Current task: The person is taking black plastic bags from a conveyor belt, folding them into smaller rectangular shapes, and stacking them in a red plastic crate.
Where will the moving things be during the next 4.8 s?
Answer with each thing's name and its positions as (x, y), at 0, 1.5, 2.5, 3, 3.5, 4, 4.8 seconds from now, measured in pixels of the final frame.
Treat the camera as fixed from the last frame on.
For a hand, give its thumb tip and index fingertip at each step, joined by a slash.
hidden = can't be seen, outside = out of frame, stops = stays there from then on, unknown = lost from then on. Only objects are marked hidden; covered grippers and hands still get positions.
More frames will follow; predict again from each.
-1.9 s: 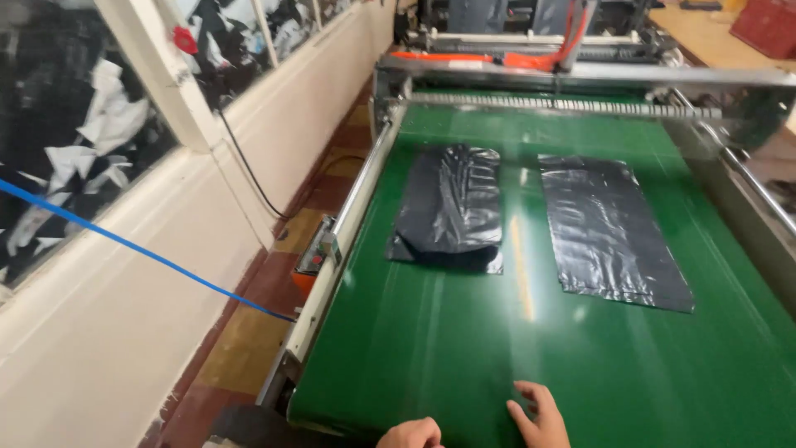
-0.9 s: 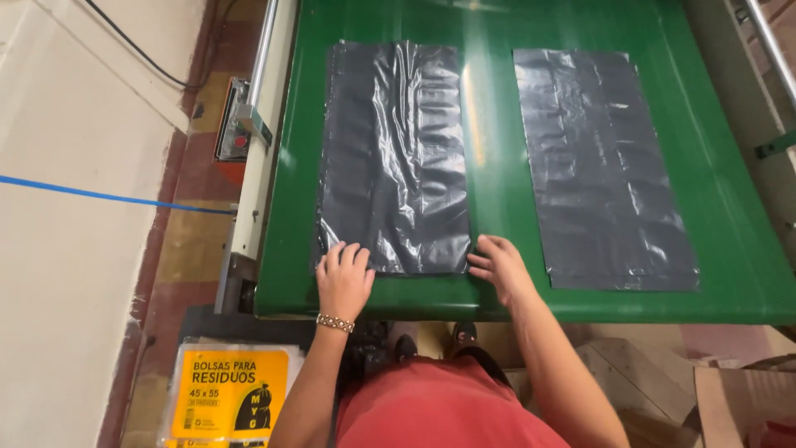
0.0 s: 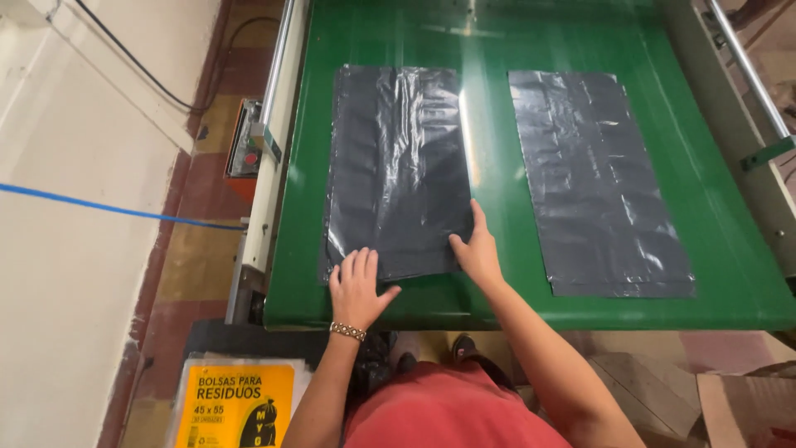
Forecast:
black plastic bag stack: (398, 172) (423, 197) (417, 220) (426, 217) (431, 226) (441, 236) (434, 236)
black plastic bag stack: (595, 180) (595, 180) (595, 180) (595, 180) (595, 180) (595, 180) (577, 178)
left hand: (395, 289)/(373, 254) (400, 157)/(390, 145) (356, 217)/(340, 205) (422, 238)/(404, 203) (390, 276)/(384, 272) (415, 220)/(410, 225) (589, 308)/(591, 258)
right hand: (453, 236)/(473, 203) (452, 161)/(463, 140) (473, 243)/(472, 234) (418, 229)/(433, 192) (410, 284)/(401, 249) (457, 260)/(452, 253) (645, 260)/(678, 264)

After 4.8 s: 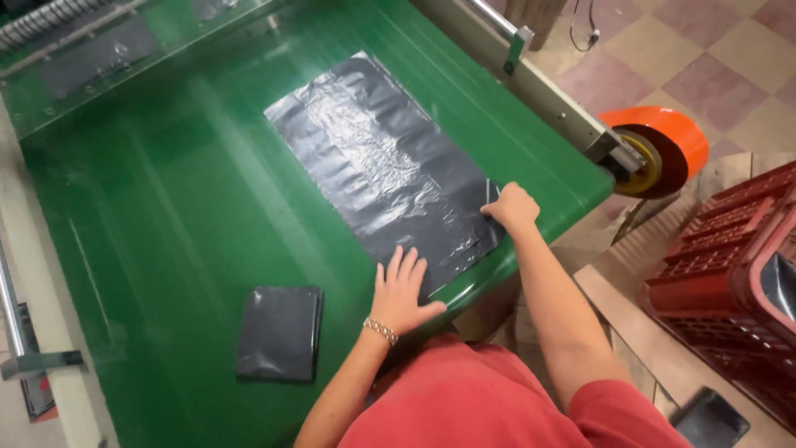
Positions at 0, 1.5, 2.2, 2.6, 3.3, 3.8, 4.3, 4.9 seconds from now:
black plastic bag stack: (386, 174) (378, 210) (386, 193) (401, 223) (398, 217) (398, 215) (419, 226) (431, 214)
left hand: (443, 310)/(420, 260) (311, 183)/(295, 180) (334, 198)/(356, 194) (321, 245)/(327, 245) (354, 267)/(357, 255) (370, 267)/(364, 261) (428, 251)/(422, 257) (395, 206)/(388, 213)
right hand: (481, 212)/(509, 197) (393, 145)/(409, 120) (413, 139)/(414, 119) (456, 188)/(447, 176) (459, 190)/(450, 181) (444, 223)/(421, 208) (433, 274)/(414, 272) (451, 212)/(444, 219)

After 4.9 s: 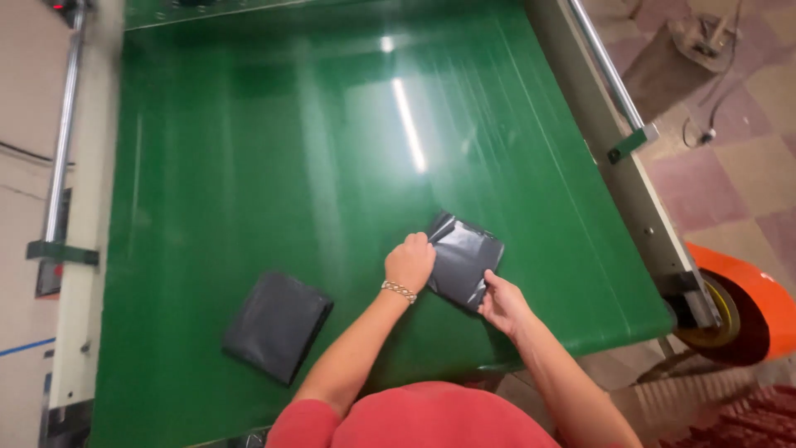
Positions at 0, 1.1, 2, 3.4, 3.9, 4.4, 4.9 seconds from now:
black plastic bag stack: (463, 260) (286, 317) (284, 302) outside outside outside outside
left hand: (432, 245)/(421, 249) (250, 301)/(239, 305) (278, 296)/(257, 274) outside outside outside outside
right hand: (483, 271)/(474, 275) (305, 322)/(312, 307) (251, 365)/(269, 318) outside outside outside outside

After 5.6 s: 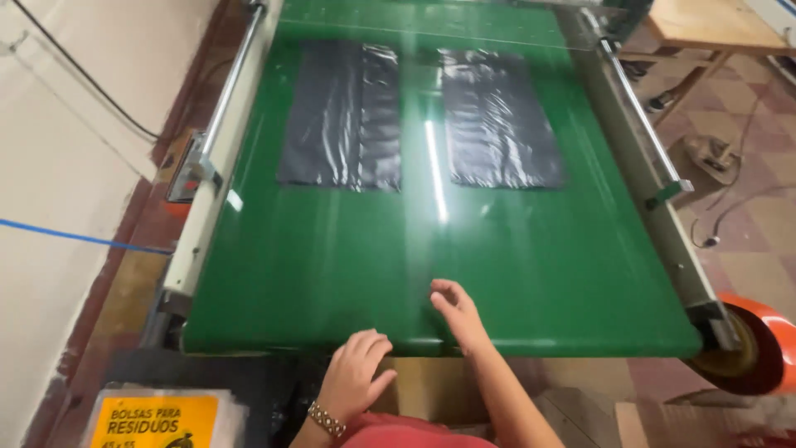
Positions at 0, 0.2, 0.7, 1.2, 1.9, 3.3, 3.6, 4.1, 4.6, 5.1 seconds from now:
black plastic bag stack: (345, 116) (345, 116) (286, 189) (281, 185) (311, 190) (343, 177) (339, 199) (343, 212) (342, 219) (355, 254)
left hand: (395, 373)/(390, 347) (371, 346)/(358, 307) (367, 336)/(355, 294) (338, 318)/(326, 286) (276, 310)/(279, 303) (284, 166)/(321, 190) (271, 194)/(293, 206) (357, 229)/(355, 206) (304, 259)/(296, 240) (321, 256)/(332, 268)
right hand: (434, 295)/(433, 284) (411, 273)/(418, 263) (390, 265)/(396, 277) (380, 279)/(404, 257) (440, 317)/(423, 313) (388, 178)/(388, 168) (396, 239)/(385, 233) (331, 232)/(343, 198) (367, 239)/(377, 204) (364, 293)/(370, 302)

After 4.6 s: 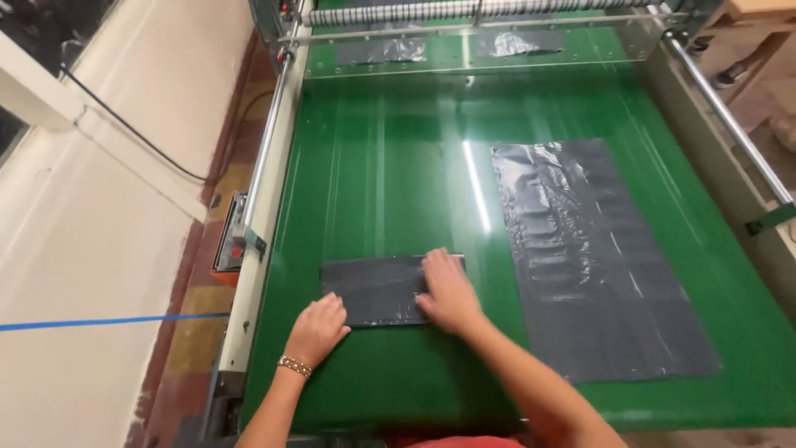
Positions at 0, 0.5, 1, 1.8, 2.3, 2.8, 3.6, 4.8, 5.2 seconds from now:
black plastic bag stack: (389, 291) (407, 327) (414, 317) (393, 323) stops
black plastic bag stack: (591, 255) (591, 255) (591, 255) (576, 262) (571, 255) (565, 255) (580, 251) (544, 278) (549, 273)
left hand: (352, 329)/(342, 308) (369, 327)/(381, 337) (384, 309)/(374, 311) (583, 361)/(576, 315) (547, 361)/(544, 316) (525, 353)/(538, 332) (525, 356)/(537, 341) (497, 234)/(491, 233) (564, 253)/(563, 253)
right hand: (417, 303)/(423, 263) (418, 367)/(426, 376) (451, 341)/(449, 345) (657, 338)/(697, 336) (650, 341)/(693, 343) (641, 340)/(683, 343) (688, 324)/(686, 305) (588, 231)/(600, 207) (589, 224)/(594, 211)

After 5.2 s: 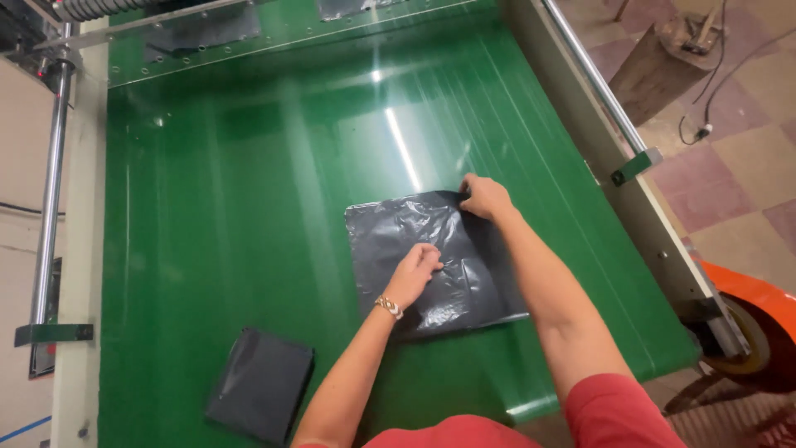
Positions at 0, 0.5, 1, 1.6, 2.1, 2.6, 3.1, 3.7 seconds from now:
black plastic bag stack: (433, 264) (428, 296) (435, 297) (471, 306) (484, 305) (368, 356) (273, 371) (303, 429)
left hand: (430, 252)/(433, 250) (337, 268)/(365, 273) (394, 344)/(386, 342) (440, 273)/(443, 297) (464, 283)/(447, 277) (326, 373)/(306, 376) (247, 356)/(228, 362) (290, 411)/(283, 405)
right hand: (461, 205)/(465, 188) (491, 311)/(492, 310) (478, 331)/(466, 303) (490, 334)/(482, 343) (505, 319)/(497, 319) (399, 350)/(407, 328) (301, 372)/(311, 355) (312, 430)/(309, 363)

